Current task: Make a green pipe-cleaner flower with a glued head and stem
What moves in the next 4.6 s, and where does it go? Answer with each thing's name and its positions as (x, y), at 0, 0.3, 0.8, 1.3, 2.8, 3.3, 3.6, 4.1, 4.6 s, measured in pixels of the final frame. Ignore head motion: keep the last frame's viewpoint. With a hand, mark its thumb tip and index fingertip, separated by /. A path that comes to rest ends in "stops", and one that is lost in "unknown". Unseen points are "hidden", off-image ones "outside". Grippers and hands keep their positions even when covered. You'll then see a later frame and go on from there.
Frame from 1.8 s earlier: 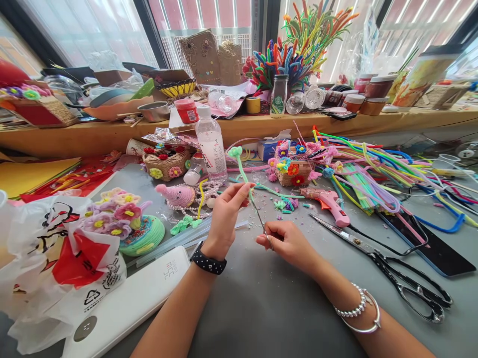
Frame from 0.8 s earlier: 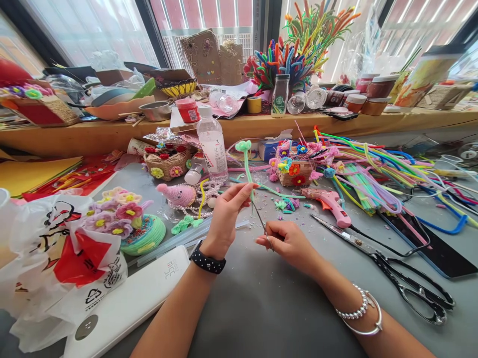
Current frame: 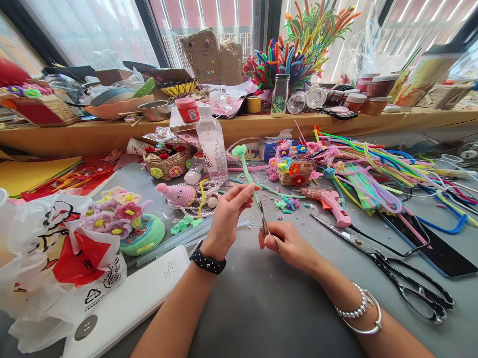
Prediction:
right hand: (261, 236)/(267, 251) (257, 238)/(270, 250) (259, 233)/(276, 245) (261, 233)/(265, 247) (258, 233)/(274, 245) (259, 234)/(277, 244) (256, 239)/(275, 247) (257, 237)/(277, 246) (260, 235)/(280, 243)

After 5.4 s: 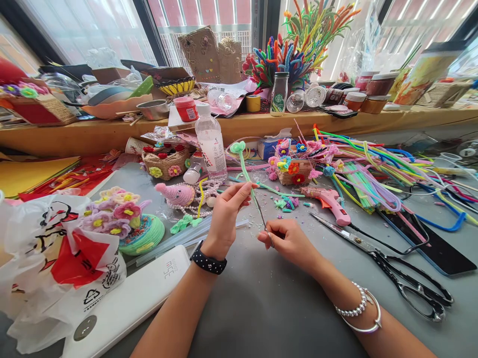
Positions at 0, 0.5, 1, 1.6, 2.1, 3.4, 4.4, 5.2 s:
green pipe-cleaner flower with stem: (245, 172) (248, 174) (241, 172) (249, 175) (242, 172) (238, 175) (256, 200) (260, 216)
small metal scissors: (265, 228) (262, 227) (266, 228) (263, 229) (265, 227) (277, 207) stops
left hand: (252, 186)/(257, 187) (253, 188)/(259, 190) (248, 185)/(253, 186) (254, 188)/(260, 190) (250, 185)/(255, 187) (256, 188)/(260, 187) (254, 189)/(260, 173) (269, 202)/(262, 194)
right hand: (257, 234)/(273, 249) (263, 242)/(268, 257) (258, 232)/(275, 247) (257, 242)/(271, 252) (257, 232)/(273, 248) (269, 212)/(274, 232) stops

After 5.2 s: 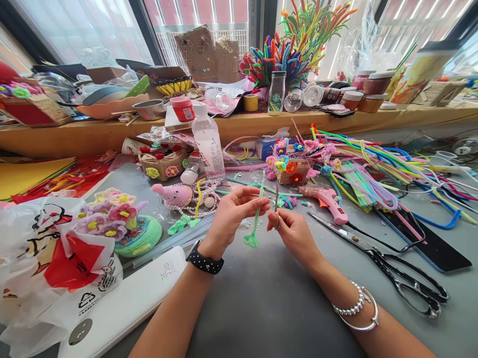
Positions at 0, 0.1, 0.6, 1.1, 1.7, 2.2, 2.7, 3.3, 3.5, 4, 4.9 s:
green pipe-cleaner flower with stem: (257, 216) (257, 216) (259, 220) (257, 227) (256, 225) (255, 222) (256, 226) (255, 228) (255, 227) (256, 225) (257, 232)
small metal scissors: (276, 205) (276, 205) (275, 209) (271, 216) (270, 217) (271, 215) (270, 214) (270, 215) (270, 215) (270, 215) (275, 208)
left hand: (266, 202)/(260, 194) (267, 203)/(260, 195) (268, 205)/(262, 194) (271, 207)/(264, 195) (269, 205)/(261, 197) (269, 204)/(259, 206) (271, 206)/(262, 209) (271, 208)/(261, 211) (270, 207)/(261, 210) (269, 201)/(262, 207) (275, 211)/(266, 218)
right hand: (268, 213)/(271, 233) (268, 213)/(271, 232) (269, 218)/(269, 234) (265, 226)/(265, 237) (259, 225)/(279, 237) (260, 221)/(278, 237) (264, 224)/(264, 237) (263, 222)/(269, 239) (262, 221)/(272, 238) (262, 221)/(274, 238) (273, 219)/(265, 235)

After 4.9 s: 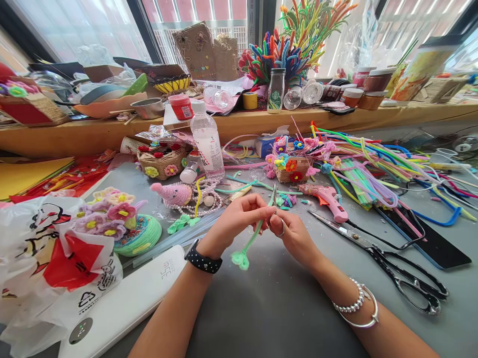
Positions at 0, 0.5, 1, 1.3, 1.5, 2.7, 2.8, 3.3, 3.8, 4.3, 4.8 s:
left hand: (275, 209)/(265, 217) (274, 206)/(265, 215) (271, 203)/(266, 213) (270, 201)/(266, 211) (271, 201)/(266, 212) (270, 201)/(265, 209) (270, 201)/(265, 209) (269, 200)/(266, 208) (272, 203)/(267, 212) stops
right hand: (272, 217)/(264, 233) (269, 216)/(266, 228) (272, 216)/(268, 232) (266, 218)/(270, 233) (266, 217)/(271, 233) (264, 221)/(269, 238) (264, 221)/(269, 238) (264, 219)/(269, 237) (267, 219)/(268, 236) (262, 218)/(270, 234) (266, 219)/(270, 238)

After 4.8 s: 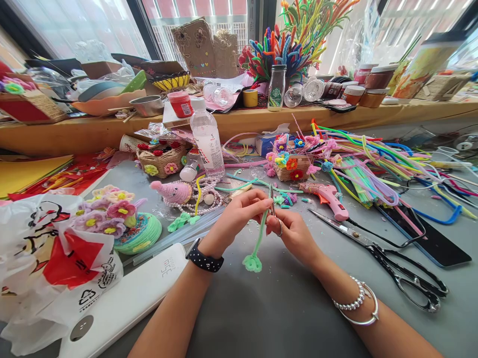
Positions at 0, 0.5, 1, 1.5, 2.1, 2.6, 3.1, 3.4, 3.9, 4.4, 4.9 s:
green pipe-cleaner flower with stem: (261, 233) (262, 232) (263, 233) (256, 228) (254, 224) (254, 227) (255, 228) (257, 230) (258, 229) (258, 232) (257, 228)

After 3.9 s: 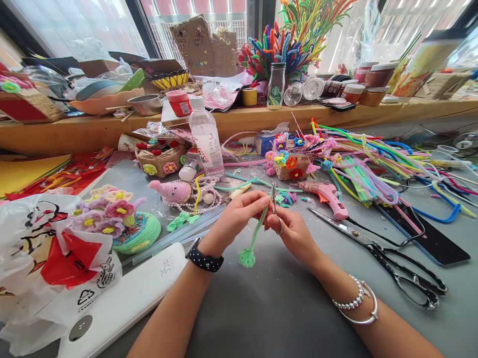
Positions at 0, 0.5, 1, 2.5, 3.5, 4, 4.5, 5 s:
green pipe-cleaner flower with stem: (257, 229) (257, 231) (257, 227) (257, 224) (257, 224) (257, 224) (256, 225) (253, 217)
left hand: (272, 199)/(272, 213) (272, 200)/(272, 213) (268, 196)/(269, 208) (269, 197)/(270, 208) (269, 196)/(269, 208) (269, 196)/(270, 209) (269, 196)/(270, 210) (269, 195)/(269, 203)

